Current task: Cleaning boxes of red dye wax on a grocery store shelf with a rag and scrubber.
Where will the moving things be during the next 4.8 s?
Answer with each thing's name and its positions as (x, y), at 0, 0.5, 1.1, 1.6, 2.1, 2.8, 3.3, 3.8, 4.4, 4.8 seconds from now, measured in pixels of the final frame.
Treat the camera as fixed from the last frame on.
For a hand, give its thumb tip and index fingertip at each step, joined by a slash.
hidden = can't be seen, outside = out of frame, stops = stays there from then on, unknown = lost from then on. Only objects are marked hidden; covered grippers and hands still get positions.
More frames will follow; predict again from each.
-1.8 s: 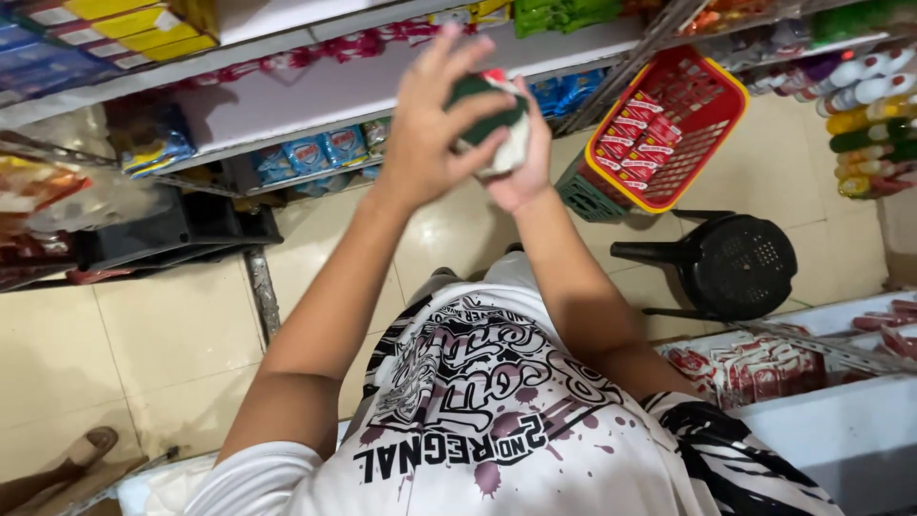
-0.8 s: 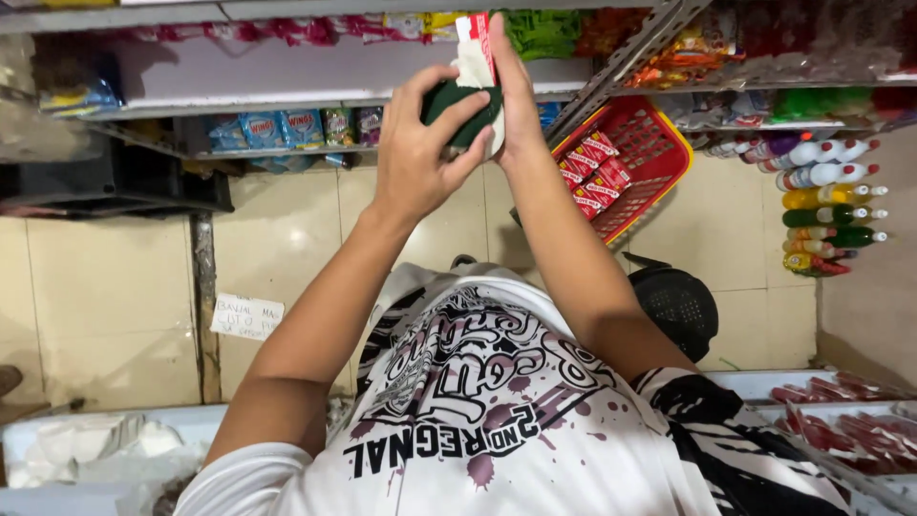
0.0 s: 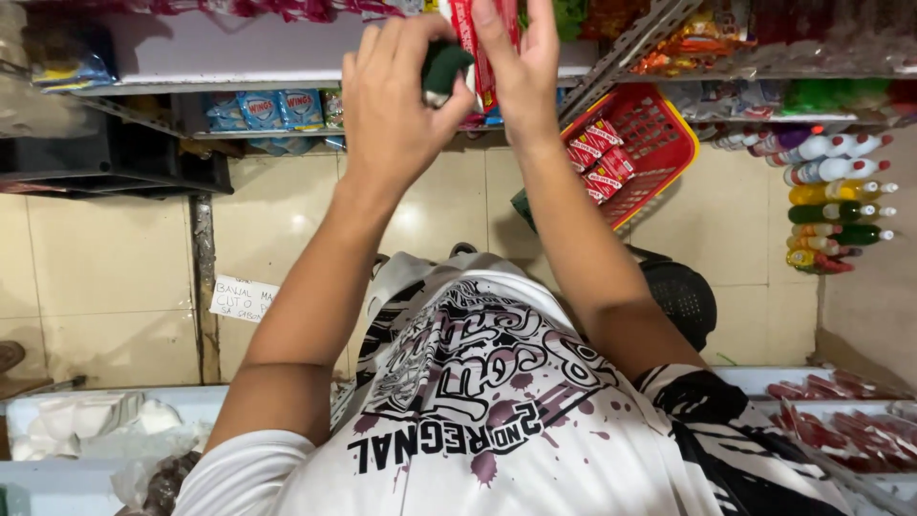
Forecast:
red dye wax box: (480, 43) (488, 27) (516, 37) (507, 91) (554, 78) (665, 92) (602, 85) (616, 18) (607, 29) (643, 41)
green scrubber with white rag: (444, 69) (438, 58) (459, 29) (440, 63) (572, 146) (650, 66) (600, 42) (608, 60) (595, 72) (629, 90)
left hand: (461, 82)/(448, 36) (468, 64)/(431, 16) (494, 45)/outside (485, 74)/(467, 28) (606, 155)/(612, 101) (680, 89)/(681, 28) (629, 70)/(629, 7) (641, 85)/(642, 32) (626, 96)/(623, 54) (658, 123)/(662, 81)
right hand: (489, 10)/outside (476, 25)/outside (509, 33)/(520, 1) (517, 69)/(525, 28) (598, 80)/(571, 27) (697, 54)/(662, 1) (636, 32)/(610, 26) (659, 22)/outside (652, 37)/(614, 21) (688, 54)/(642, 23)

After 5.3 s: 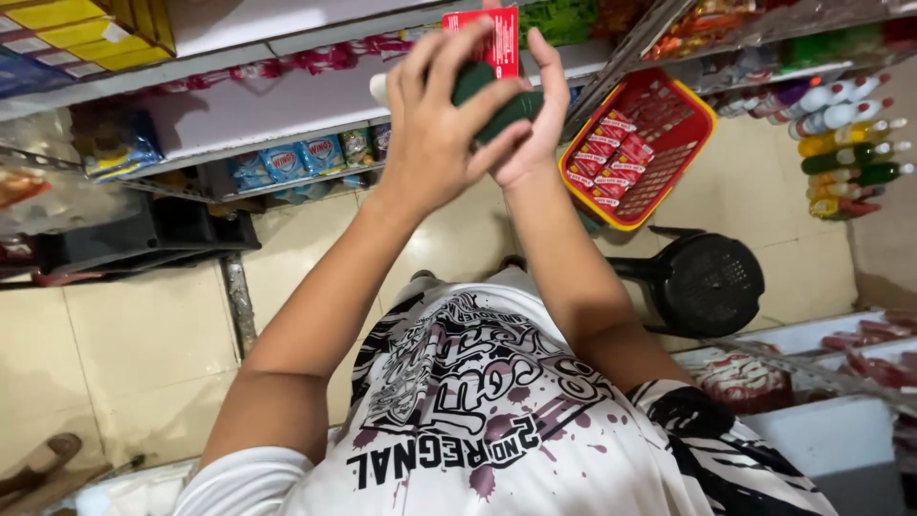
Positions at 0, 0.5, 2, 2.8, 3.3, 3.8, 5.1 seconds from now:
red dye wax box: (490, 47) (490, 49) (399, 56) (487, 90) (530, 57) (522, 85) (457, 68)
green scrubber with white rag: (484, 100) (510, 112) (395, 126) (432, 86) (509, 110) (517, 117) (441, 115)
left hand: (526, 118)/(516, 78) (545, 115)/(527, 73) (426, 133)/(409, 95) (472, 95)/(460, 52) (547, 115)/(537, 71) (548, 111)/(537, 74) (478, 115)/(461, 82)
right hand: (536, 42)/(483, 31) (547, 30)/(496, 24) (476, 45)/outside (495, 68)/(491, 2) (570, 34)/(524, 13) (572, 64)/(519, 45) (507, 74)/(466, 36)

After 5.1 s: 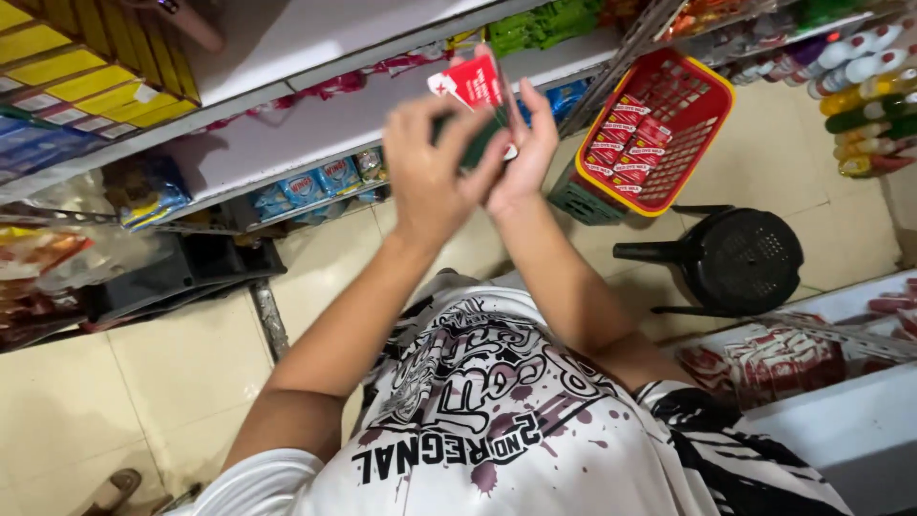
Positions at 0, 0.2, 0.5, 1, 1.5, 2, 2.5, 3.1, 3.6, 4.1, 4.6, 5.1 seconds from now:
red dye wax box: (474, 89) (488, 94) (506, 27) (553, 16) (518, 10) (526, 10) (508, 16) (485, 16) (478, 75) (487, 56) (506, 41) (490, 2)
green scrubber with white rag: (467, 139) (468, 88) (522, 80) (561, 67) (518, 53) (501, 67) (481, 67) (446, 96) (445, 36) (445, 57) (452, 45) (527, 48)
left hand: (504, 134)/(485, 104) (502, 85)/(479, 54) (553, 76)/(537, 44) (584, 63)/(573, 33) (551, 48)/(538, 10) (528, 63)/(525, 33) (508, 61)/(496, 32) (475, 97)/(460, 65) (481, 26)/outside (484, 55)/(464, 28) (480, 32)/(459, 1) (563, 41)/(539, 2)
right hand: (526, 88)/(479, 57) (526, 73)/(491, 69) (578, 8)/outside outside (544, 1)/outside outside outside (481, 85)/outside (489, 107)/(469, 17) (494, 103)/(470, 13) (495, 93)/outside (549, 42)/outside

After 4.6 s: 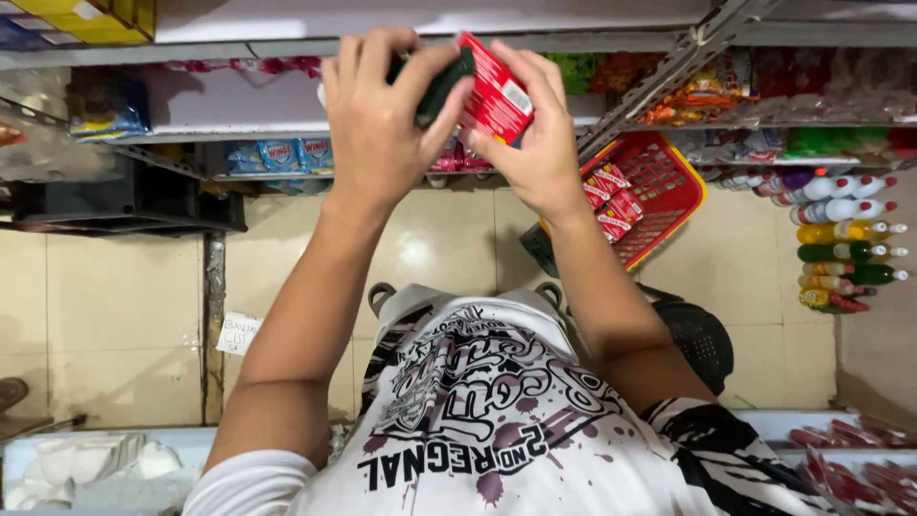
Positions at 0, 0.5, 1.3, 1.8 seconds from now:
red dye wax box: (494, 93) (489, 50) (458, 76) (490, 36)
green scrubber with white rag: (434, 83) (506, 110) (455, 173) (476, 137)
left hand: (466, 79)/(451, 44) (542, 114)/(527, 71) (419, 70)/(468, 57) (428, 53)/(495, 61)
right hand: (472, 137)/(502, 43) (535, 106)/(552, 35) (467, 151)/(461, 113) (510, 83)/(523, 33)

